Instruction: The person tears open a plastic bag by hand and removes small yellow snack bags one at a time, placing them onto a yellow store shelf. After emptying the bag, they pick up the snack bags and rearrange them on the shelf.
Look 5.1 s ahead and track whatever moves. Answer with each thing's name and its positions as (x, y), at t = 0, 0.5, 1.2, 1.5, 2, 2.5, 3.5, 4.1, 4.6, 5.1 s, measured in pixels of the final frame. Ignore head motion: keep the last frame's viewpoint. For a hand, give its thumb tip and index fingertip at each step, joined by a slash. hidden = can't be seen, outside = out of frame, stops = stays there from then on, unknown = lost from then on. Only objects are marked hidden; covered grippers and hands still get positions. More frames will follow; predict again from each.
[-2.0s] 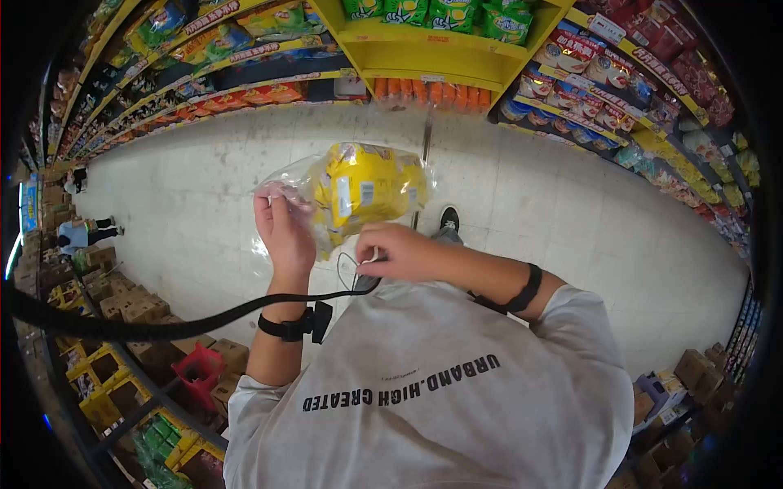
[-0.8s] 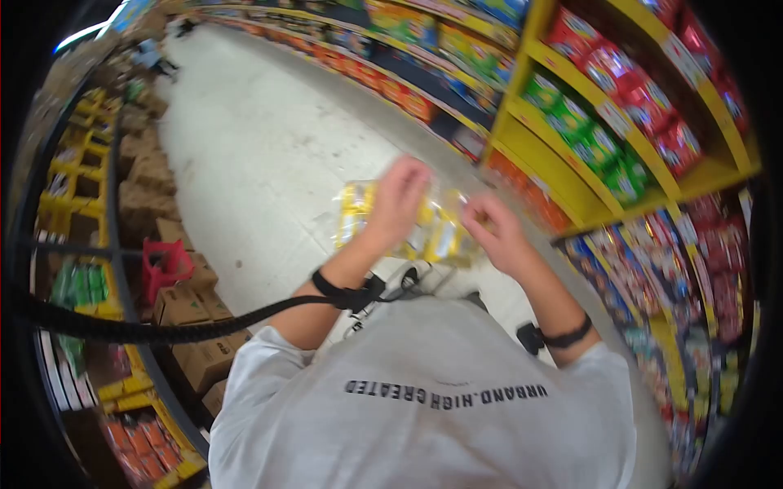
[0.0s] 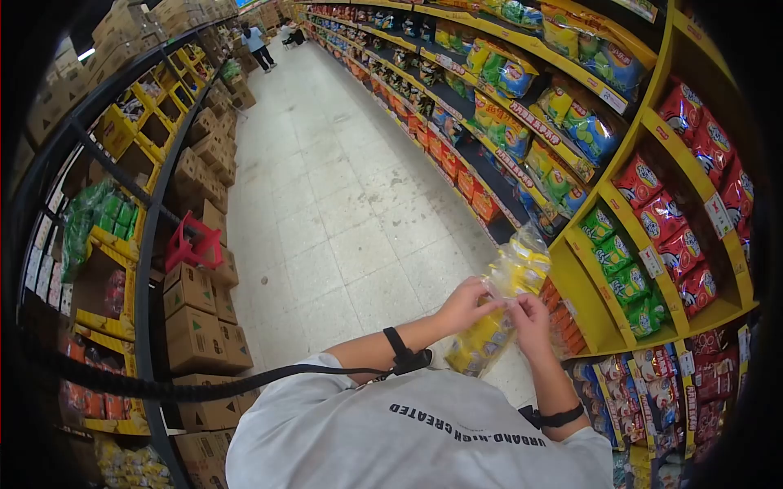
clear plastic bag of yellow snack packs: (499, 306) (511, 310) (519, 318) (530, 316) (537, 324) (565, 331) (587, 414) (591, 411) (595, 396) (597, 380)
left hand: (499, 304)/(498, 295) (523, 310)/(513, 312) (526, 332)/(511, 330) (527, 317)/(520, 325) (534, 337)/(533, 339) (533, 346)/(537, 337) (552, 385)/(564, 376) (591, 360)/(605, 352) (589, 387)/(608, 376) (603, 378)/(605, 372)
right hand: (511, 303)/(510, 306) (528, 312)/(526, 318) (528, 339)/(531, 348) (533, 337)/(533, 345) (541, 344)/(539, 359) (538, 365)/(553, 357) (545, 423)/(546, 428) (587, 430)/(587, 433) (616, 390)/(610, 397) (625, 378)/(627, 380)

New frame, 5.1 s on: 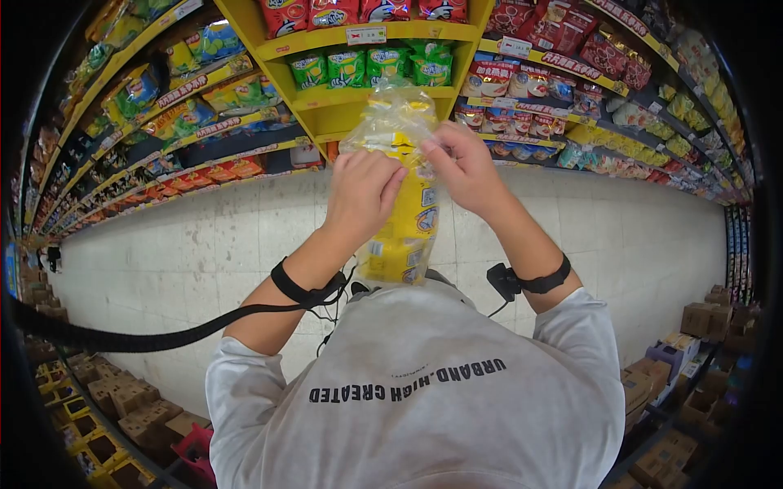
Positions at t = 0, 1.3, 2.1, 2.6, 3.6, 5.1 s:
clear plastic bag of yellow snack packs: (398, 189) (433, 197) (295, 231) (242, 266) (284, 263) (276, 217)
left hand: (404, 177)/(396, 174) (363, 256)/(360, 227) (368, 297)/(367, 283) (341, 308)/(325, 308) (307, 306)/(297, 303) (250, 229)/(270, 220)
right hand: (423, 149)/(430, 146) (440, 254)/(456, 248) (394, 279)/(398, 269) (363, 292)/(374, 280) (382, 269)/(386, 249) (320, 246)/(343, 190)

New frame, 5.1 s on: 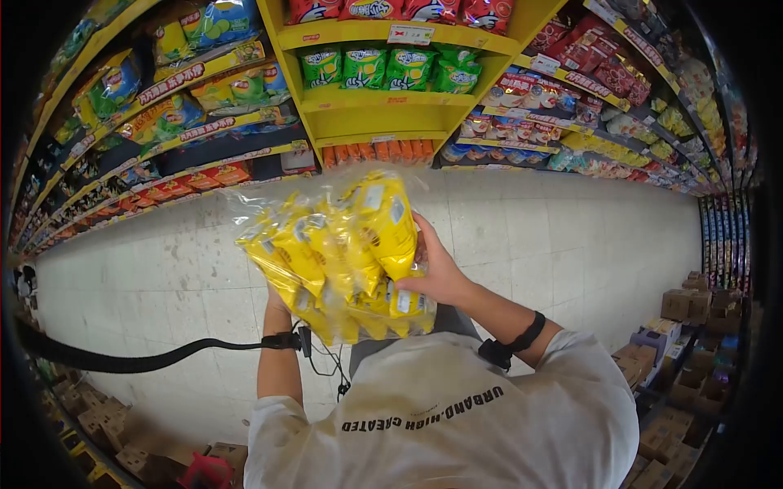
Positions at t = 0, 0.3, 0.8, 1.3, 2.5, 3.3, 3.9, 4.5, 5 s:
clear plastic bag of yellow snack packs: (343, 254) (359, 223) (348, 211) (342, 213) stops
small yellow snack bag: (387, 222) (394, 195) (367, 182) (355, 187) (339, 192) (333, 128) (325, 115) hidden hidden
small yellow snack bag: (356, 244) (373, 206) (354, 193) (345, 198) hidden (341, 196) (341, 196) (341, 196) (351, 204)
small yellow snack bag: (330, 254) (355, 220) (349, 205) (341, 207) hidden (327, 196) stops
small yellow snack bag: (300, 251) (332, 219) (334, 208) (330, 208) (315, 194) stops
left hand: (269, 256)/(292, 243) (299, 231)/(311, 223) (325, 220)/(319, 217) (323, 213)/(320, 214) (334, 195)/(334, 187) (322, 189)/(322, 187) (323, 192)/(325, 193) (311, 190)/(314, 189) (316, 192)/(317, 192)
right hand: (395, 285)/(412, 217) (392, 222)/(404, 194) (370, 199)/(375, 185) (356, 199)/(358, 196) (349, 175)/(347, 192) (344, 118)/(346, 116) (332, 100)/(332, 105) (361, 189)/(361, 188) (347, 198)/(347, 192)

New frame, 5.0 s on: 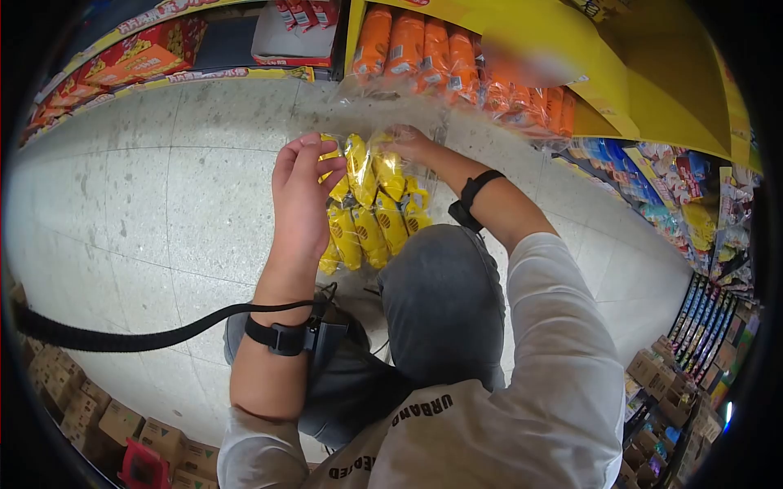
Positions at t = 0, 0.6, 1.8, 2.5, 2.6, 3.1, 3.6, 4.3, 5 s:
clear plastic bag of yellow snack packs: (367, 202) (367, 202) (367, 202) (367, 202) (367, 202) (367, 202) (367, 202) (376, 203) (432, 244)
small yellow snack bag: (388, 166) (508, 157) (453, 132) outside outside outside outside stops
small yellow snack bag: (361, 169) (361, 169) (361, 169) (361, 169) (361, 169) (361, 169) (361, 169) (378, 169) (478, 177)
left hand: (316, 142)/(319, 136) (414, 179)/(385, 136) (402, 164)/(392, 118) (395, 164)/(382, 140) (394, 168)/(381, 142) (384, 160)/(376, 142) (345, 131)/(342, 125) (347, 141)/(348, 137) (356, 145)/(355, 140)
right hand: (379, 146)/(380, 133) (543, 154)/(532, 133) (516, 102)/(493, 63) outside outside outside (437, 157)/(441, 160) (379, 168)/(385, 175) (474, 138)/(470, 148)

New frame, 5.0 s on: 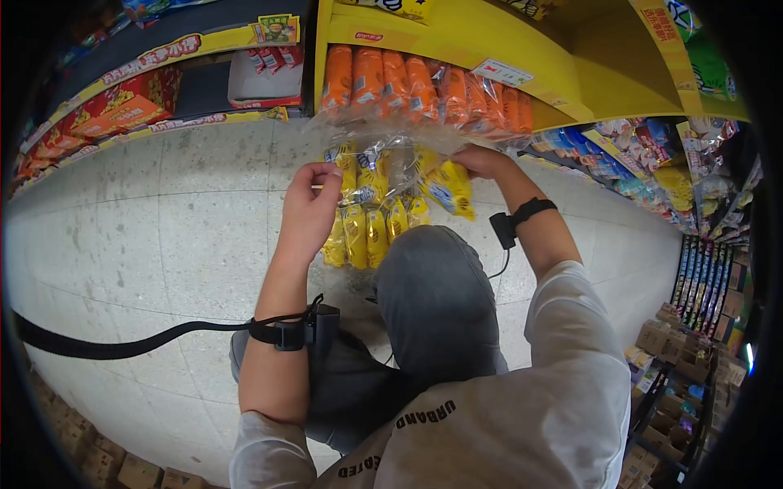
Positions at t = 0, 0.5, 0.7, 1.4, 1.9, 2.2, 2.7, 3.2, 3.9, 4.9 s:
small yellow snack bag: (445, 183) (489, 222) (453, 244) (466, 145) (465, 133) (465, 109) (474, 112) (422, 108) outside outside
left hand: (337, 173)/(335, 168) (375, 163)/(388, 182) (409, 186)/(417, 185) (400, 183)/(371, 136) (403, 175)/(377, 143) (404, 176)/(391, 144) (403, 188)/(384, 135) (371, 156)/(350, 129) (350, 180)/(348, 165) (355, 186)/(355, 171)
right hand: (440, 151)/(438, 161) (472, 202)/(490, 190) (458, 248)/(482, 215) (453, 136)/(440, 122) (461, 129)/(454, 119) (454, 153)/(444, 132) (465, 153)/(453, 134) (476, 144)/(443, 147) outside outside

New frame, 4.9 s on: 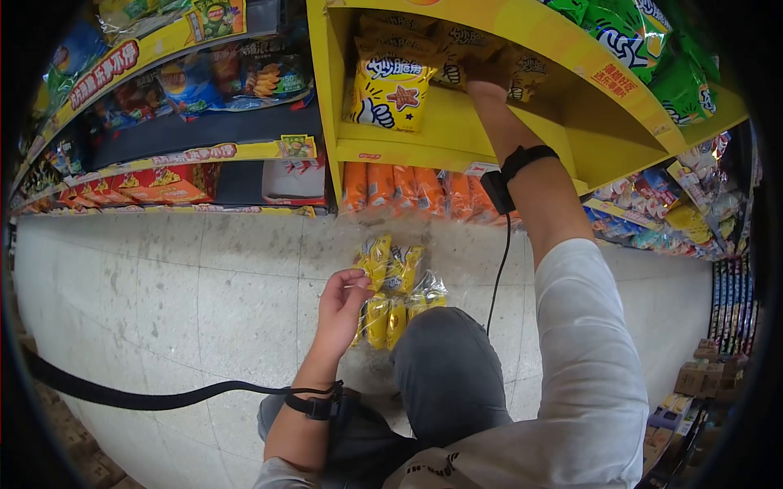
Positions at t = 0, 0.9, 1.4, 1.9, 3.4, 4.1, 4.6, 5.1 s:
small yellow snack bag: (404, 269) (404, 269) (404, 269) (404, 269) (456, 277) (406, 255) (392, 243) (507, 115)
left hand: (362, 286)/(363, 273) (348, 271)/(351, 266) (345, 273)/(347, 267) (349, 280)/(347, 269) (350, 266)/(351, 259) (394, 284)/(382, 249) (354, 261)/(358, 244) (340, 252)/(354, 239)
right hand: (469, 52)/(498, 50) (461, 281)/(461, 279) (433, 262)/(428, 254) (425, 251)/(410, 248) (469, 262)/(471, 262) (441, 264)/(444, 229) (424, 266)/(419, 251) (506, 132)/(512, 118)

